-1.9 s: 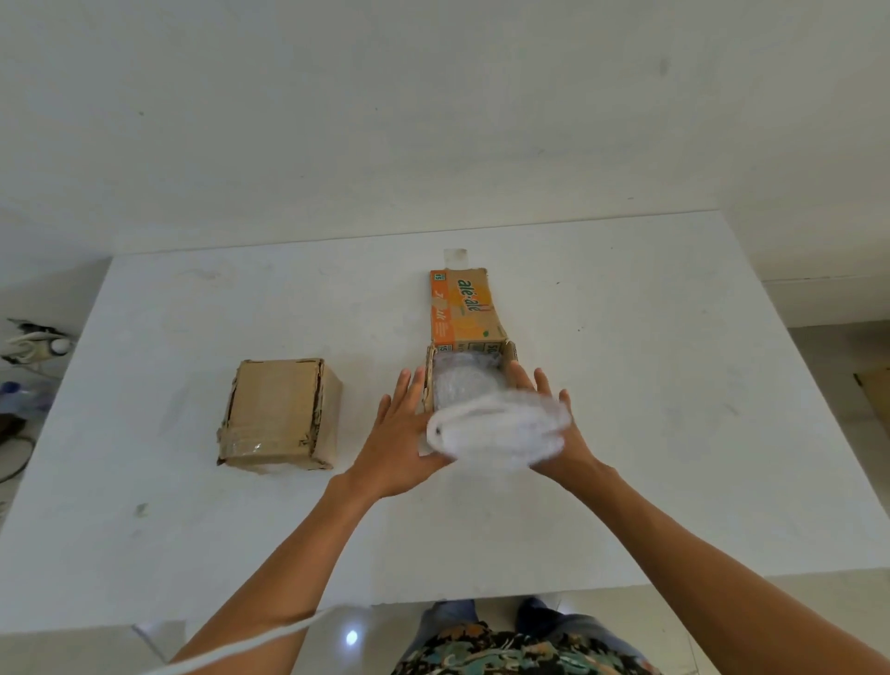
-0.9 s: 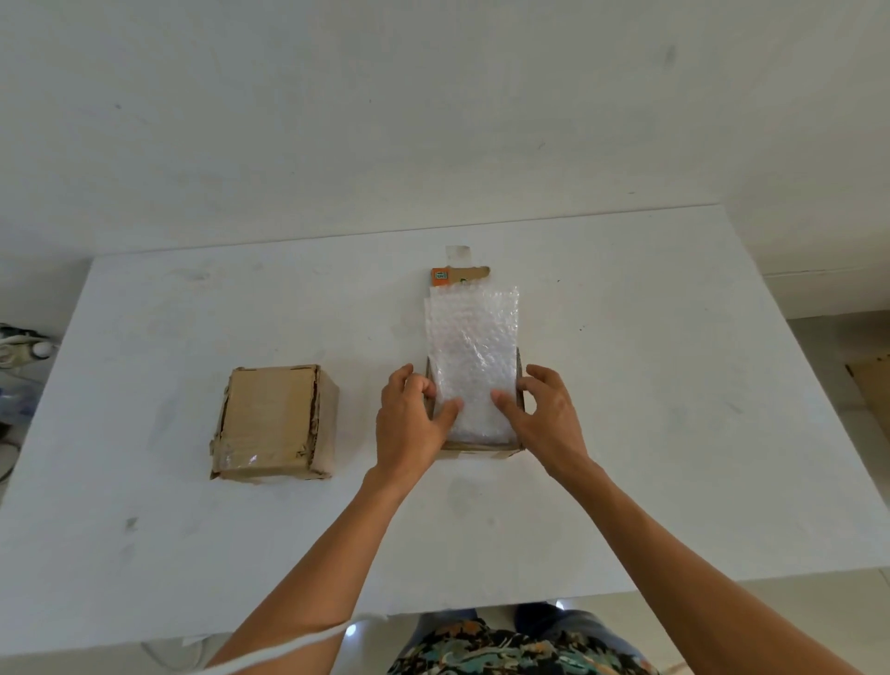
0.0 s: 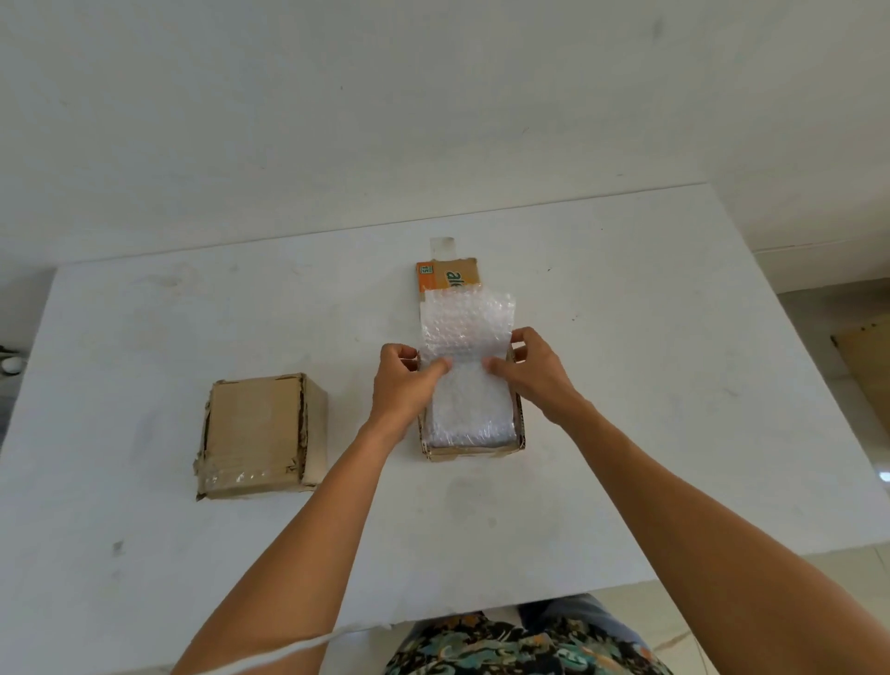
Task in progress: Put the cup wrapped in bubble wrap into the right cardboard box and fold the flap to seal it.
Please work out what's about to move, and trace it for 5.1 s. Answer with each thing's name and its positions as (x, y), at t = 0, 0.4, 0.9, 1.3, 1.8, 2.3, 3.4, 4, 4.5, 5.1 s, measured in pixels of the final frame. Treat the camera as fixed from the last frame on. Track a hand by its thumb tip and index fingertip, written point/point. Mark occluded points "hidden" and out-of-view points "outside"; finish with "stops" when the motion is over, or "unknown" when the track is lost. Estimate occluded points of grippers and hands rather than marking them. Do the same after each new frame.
bubble wrap sheet: (469, 369) (468, 374) (465, 375) (467, 379) (470, 392) (468, 399) stops
left hand: (447, 356)/(417, 353) (450, 357)/(424, 355) (440, 358)/(420, 357) (444, 357)/(416, 347) (445, 360)/(441, 341) (441, 395)/(443, 372) (451, 350)/(429, 361) (443, 353)/(437, 351) (430, 352)/(431, 348) (441, 367)/(437, 364)
right hand: (484, 358)/(502, 341) (480, 360)/(497, 344) (482, 356)/(496, 310) (485, 358)/(493, 331) (494, 374)/(494, 353) (496, 392)/(491, 382) (503, 375)/(496, 356) (489, 350)/(488, 349) (493, 353)/(488, 343) (484, 344)/(490, 346)

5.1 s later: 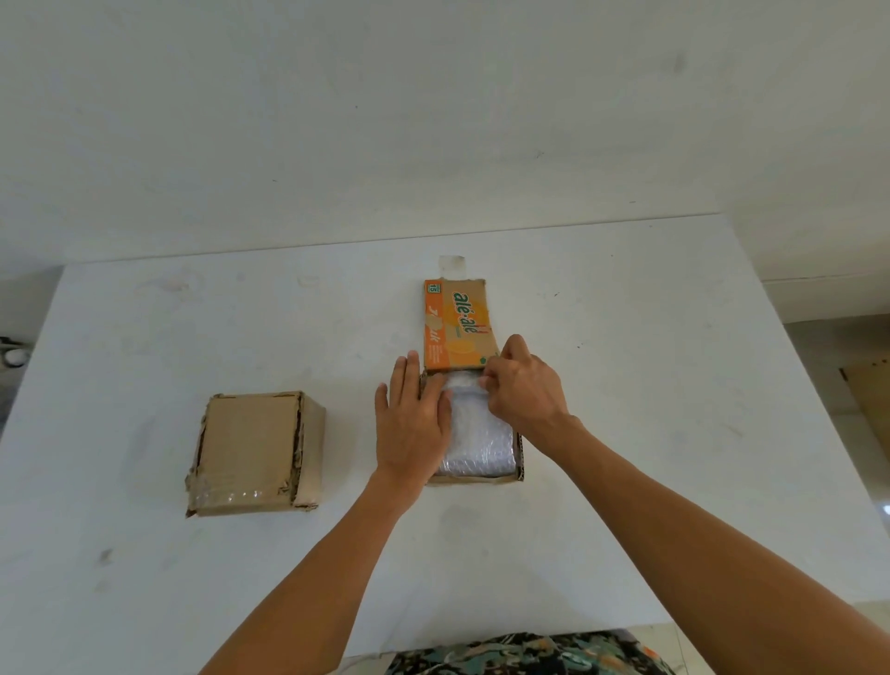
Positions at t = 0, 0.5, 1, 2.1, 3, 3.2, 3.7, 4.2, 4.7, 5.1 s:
cardboard box with orange printed flap: (471, 416) (471, 416) (471, 416) (471, 419) (472, 450) (474, 450) (472, 448) (473, 440) (476, 432) (477, 424)
left hand: (442, 392)/(439, 387) (444, 395)/(441, 380) (445, 387)/(442, 370) (415, 384)/(439, 391) (445, 428)/(451, 433) (447, 432)/(449, 435) (462, 432)/(458, 433) (463, 416)/(459, 424) (453, 399)/(463, 419) (450, 389)/(461, 422)
right hand: (488, 371)/(493, 373) (488, 380)/(498, 353) (488, 375)/(496, 347) (506, 352)/(497, 353) (520, 431)/(497, 401) (523, 433)/(497, 402) (492, 429)/(499, 382) (502, 508)/(515, 519) (493, 521)/(499, 550) (483, 492)/(485, 517)

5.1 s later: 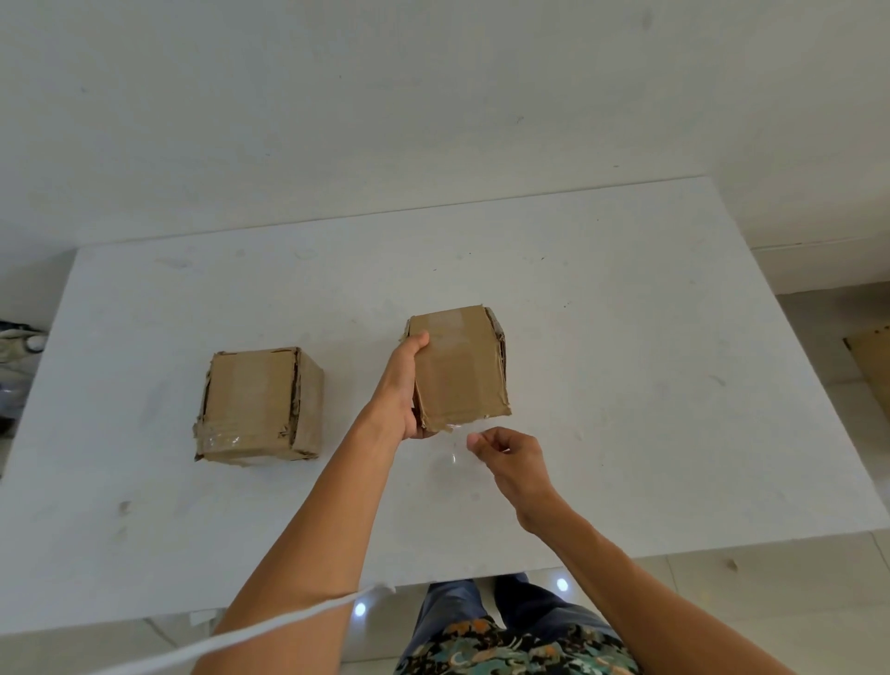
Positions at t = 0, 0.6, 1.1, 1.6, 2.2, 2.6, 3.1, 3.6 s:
cardboard box with orange printed flap: (459, 367) (457, 364) (460, 364) (460, 370) (460, 394) (464, 394) (455, 399) (444, 412)
left hand: (434, 337)/(445, 368) (434, 334)/(441, 374) (437, 335)/(441, 377) (436, 342)/(441, 380) (440, 406)/(439, 413) (440, 403)/(436, 401) (364, 394)/(362, 387) (308, 353)/(312, 338)
right hand: (467, 432)/(470, 456) (469, 420)/(480, 433) (467, 411)/(475, 427) (510, 401)/(485, 409) (509, 407)/(488, 419) (521, 377)/(490, 402) (456, 417)/(506, 367) (417, 368)/(479, 303)

